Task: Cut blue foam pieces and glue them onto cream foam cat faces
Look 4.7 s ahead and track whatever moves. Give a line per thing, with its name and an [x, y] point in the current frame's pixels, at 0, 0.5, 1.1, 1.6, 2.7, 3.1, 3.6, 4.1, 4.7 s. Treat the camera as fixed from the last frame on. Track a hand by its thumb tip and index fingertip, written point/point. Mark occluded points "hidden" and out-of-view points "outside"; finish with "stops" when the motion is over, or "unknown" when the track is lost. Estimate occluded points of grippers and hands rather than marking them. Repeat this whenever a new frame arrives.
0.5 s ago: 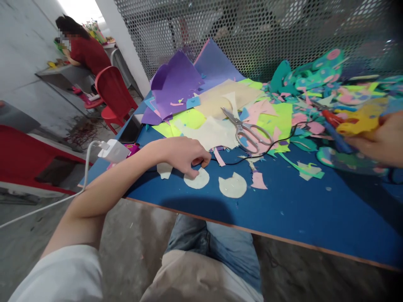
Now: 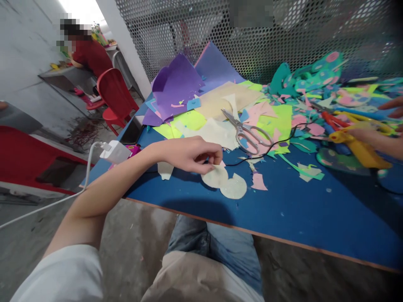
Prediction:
cream foam cat face with blue features: [215, 175] [231, 161] [229, 155] [233, 143] [235, 178] stops
left hand: [210, 170]/[215, 168] [223, 155]/[230, 157] [218, 148]/[227, 150] [220, 143]/[219, 148] [226, 172]/[220, 175] [221, 174]/[217, 177] [218, 174]/[216, 175] [220, 176]/[215, 174] [222, 173]/[223, 174]

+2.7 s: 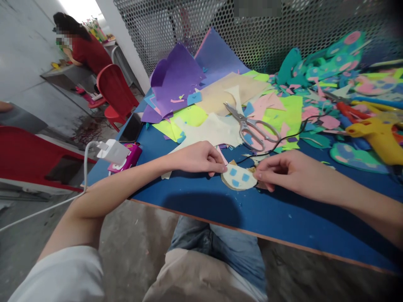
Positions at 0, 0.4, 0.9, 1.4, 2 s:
left hand: [229, 172]/[223, 174] [223, 173]/[219, 177] [220, 173]/[218, 174] [222, 175]/[218, 173] [224, 173]/[226, 173]
right hand: [248, 178]/[261, 188] [244, 181]/[258, 189] [248, 181]/[258, 186] [247, 181]/[259, 185] [255, 190]/[244, 188]

